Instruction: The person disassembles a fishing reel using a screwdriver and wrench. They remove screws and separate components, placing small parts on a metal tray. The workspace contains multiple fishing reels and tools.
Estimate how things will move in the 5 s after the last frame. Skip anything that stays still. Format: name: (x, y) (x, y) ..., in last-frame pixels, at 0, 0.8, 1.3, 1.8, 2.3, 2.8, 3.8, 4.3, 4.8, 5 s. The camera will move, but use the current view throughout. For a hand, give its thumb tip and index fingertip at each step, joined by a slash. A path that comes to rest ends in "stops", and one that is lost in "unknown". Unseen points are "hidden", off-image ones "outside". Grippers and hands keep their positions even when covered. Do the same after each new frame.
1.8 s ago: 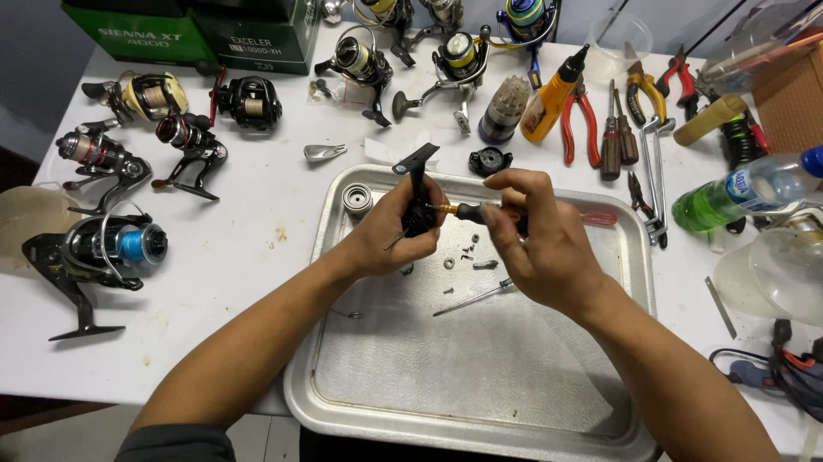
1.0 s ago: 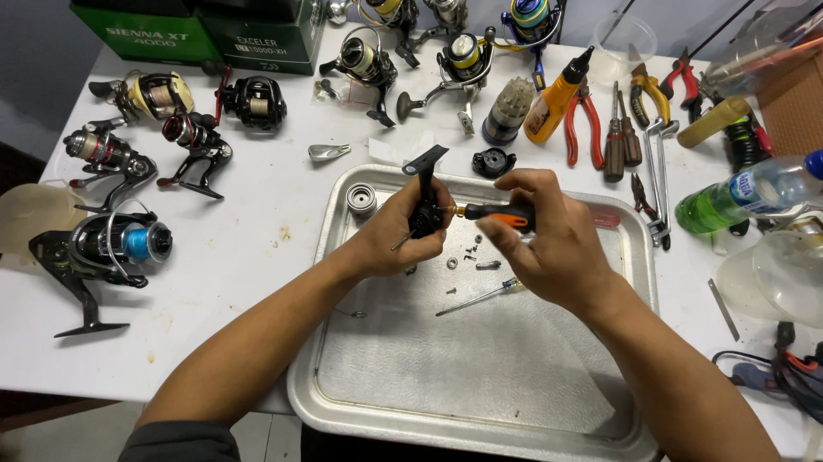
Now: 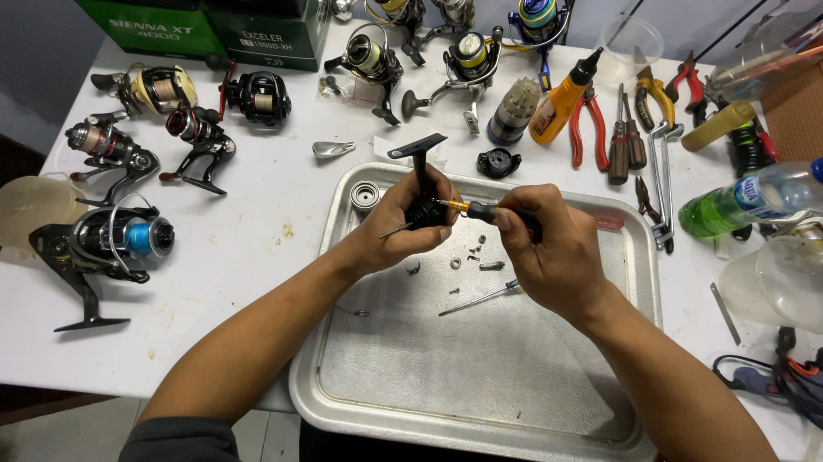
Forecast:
left hand: (449, 235)/(448, 205) (446, 232)/(459, 191) (424, 234)/(451, 180) (431, 234)/(449, 196) (442, 231)/(458, 199) (441, 229)/(469, 181) (438, 232)/(456, 187) (438, 233)/(458, 190) (436, 226)/(455, 186) (435, 228)/(458, 196)
right hand: (504, 212)/(505, 205) (486, 219)/(497, 193) (491, 215)/(493, 211) (477, 224)/(482, 213) (486, 213)/(478, 201) (485, 219)/(476, 201) (496, 218)/(488, 195) (499, 213)/(495, 194) (495, 213)/(483, 202) (483, 213)/(464, 212)

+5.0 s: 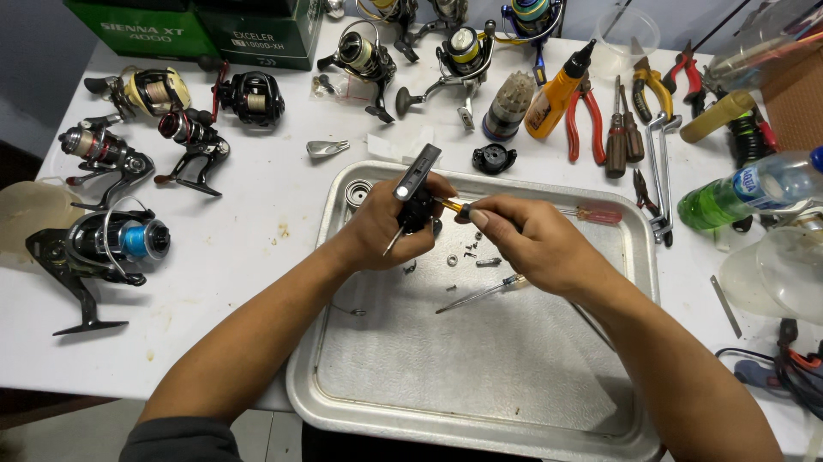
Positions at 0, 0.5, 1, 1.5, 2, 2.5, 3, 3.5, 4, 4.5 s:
left hand: (429, 224)/(451, 192) (431, 225)/(442, 188) (431, 231)/(451, 196) (428, 230)/(452, 197) (432, 225)/(437, 181) (437, 228)/(446, 190) stops
right hand: (477, 209)/(458, 208) (463, 228)/(452, 193) (476, 212)/(470, 222) (464, 227)/(466, 220) (463, 225)/(457, 176) (493, 217)/(488, 206) (481, 212)/(483, 214) (462, 226)/(464, 219) (499, 205)/(484, 192) (488, 214)/(488, 196)

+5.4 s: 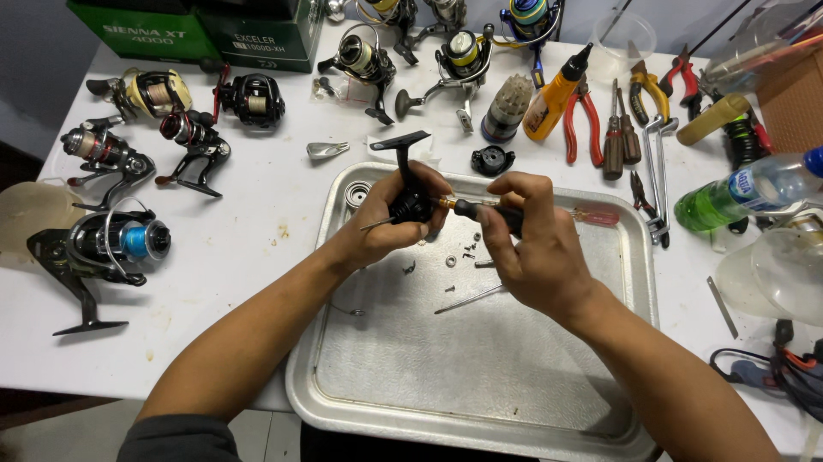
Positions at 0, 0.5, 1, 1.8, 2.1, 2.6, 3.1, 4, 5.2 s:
right hand: (487, 210)/(494, 189) (485, 212)/(483, 202) (480, 219)/(487, 191) (468, 233)/(484, 200) (485, 220)/(489, 195) (472, 229)/(487, 199) (472, 232)/(484, 201) (478, 229)/(494, 186) (492, 218)/(493, 194)

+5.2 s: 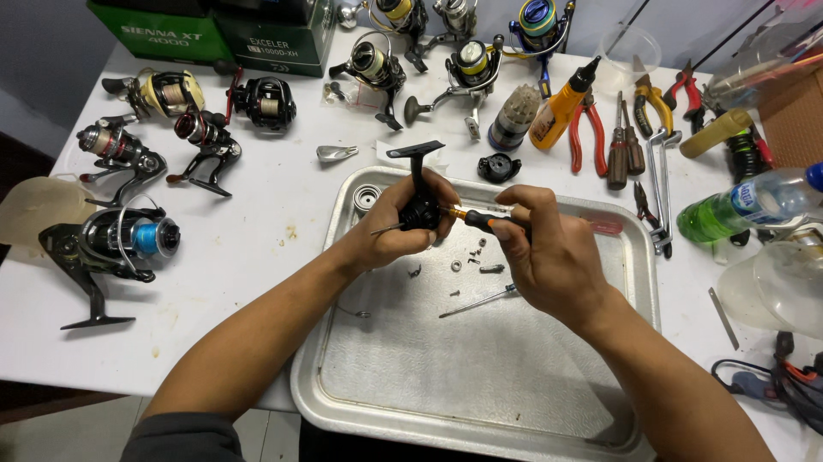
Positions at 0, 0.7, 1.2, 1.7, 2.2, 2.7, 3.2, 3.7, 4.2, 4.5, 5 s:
left hand: (433, 237)/(453, 200) (433, 239)/(450, 202) (431, 235)/(446, 198) (437, 235)/(450, 192) (437, 235)/(450, 189) (439, 236)/(453, 194) (439, 235)/(452, 193) (446, 234)/(452, 196) stops
right hand: (501, 223)/(502, 200) (499, 228)/(499, 192) (486, 233)/(499, 190) (495, 225)/(503, 184) (490, 232)/(504, 198) (496, 224)/(502, 196) (493, 232)/(508, 199) (493, 227)/(507, 190) (503, 216)/(513, 195) (488, 223)/(496, 207) (485, 229)/(491, 216)

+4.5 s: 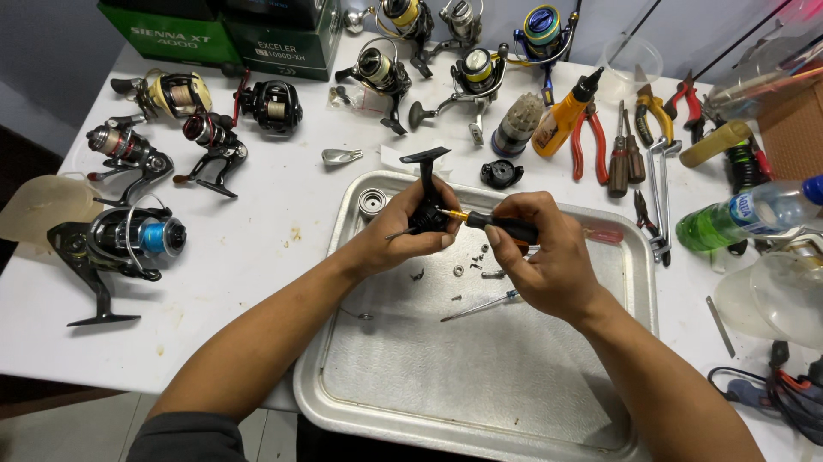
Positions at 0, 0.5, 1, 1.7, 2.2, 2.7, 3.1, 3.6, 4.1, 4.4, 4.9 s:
black spinning reel body: (428, 212) (428, 213) (428, 213) (429, 215) (430, 215) (430, 219) (431, 218) (425, 208) (423, 210) (433, 218) (451, 242)
black and orange screwdriver: (487, 222) (488, 226) (491, 224) (490, 223) (491, 225) (493, 224) (495, 222) (502, 220) (482, 240) (528, 234) (490, 245)
left hand: (453, 241)/(456, 206) (454, 239)/(453, 207) (453, 242)/(454, 210) (456, 243)/(456, 211) (454, 244)/(454, 214) (456, 247)/(457, 218) (457, 246)/(459, 218) (451, 228)/(450, 199) (420, 181)/(446, 193) (438, 213)/(460, 204) (471, 272)/(486, 197)
right hand: (491, 228)/(499, 213) (488, 234)/(494, 221) (491, 231)/(496, 220) (484, 248)/(504, 193) (496, 236)/(504, 195) (507, 220)/(505, 192) (496, 233)/(510, 188) (511, 222)/(518, 199) (481, 244)/(484, 227) (522, 222)/(528, 219) (466, 239)/(477, 232)

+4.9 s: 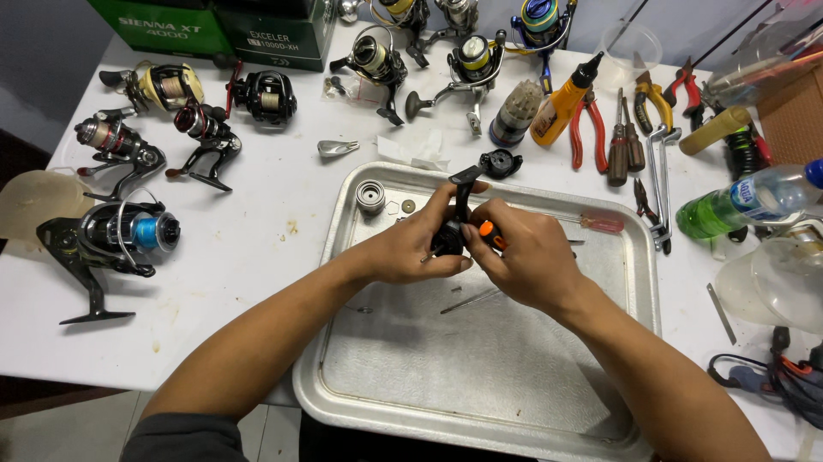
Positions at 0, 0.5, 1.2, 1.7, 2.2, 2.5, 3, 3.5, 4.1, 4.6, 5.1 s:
black spinning reel body: (450, 231) (451, 232) (434, 202) (435, 202) (437, 205) (437, 206) (438, 210) (436, 209) (438, 210) (453, 229) (452, 227)
black and orange screwdriver: (490, 234) (480, 250) (500, 202) (503, 199) (505, 202) (505, 202) (502, 210) (502, 208) (525, 192) (486, 226) (497, 224)
left hand: (471, 261)/(485, 184) (464, 261)/(485, 195) (456, 230)/(454, 186) (458, 231)/(456, 188) (458, 236)/(459, 192) (456, 235)/(458, 191) (457, 239)/(461, 199) (458, 237)/(460, 198) (461, 237)/(462, 193) (476, 259)/(486, 175) (474, 255)/(482, 168)
right hand: (466, 228)/(476, 221) (471, 240)/(478, 231) (501, 198)/(510, 189) (509, 194)/(516, 189) (504, 194)/(516, 187) (504, 197)/(513, 191) (518, 204)/(513, 190) (510, 215)/(515, 181) (538, 190)/(545, 173) (467, 227)/(472, 225) (474, 228)/(474, 215)

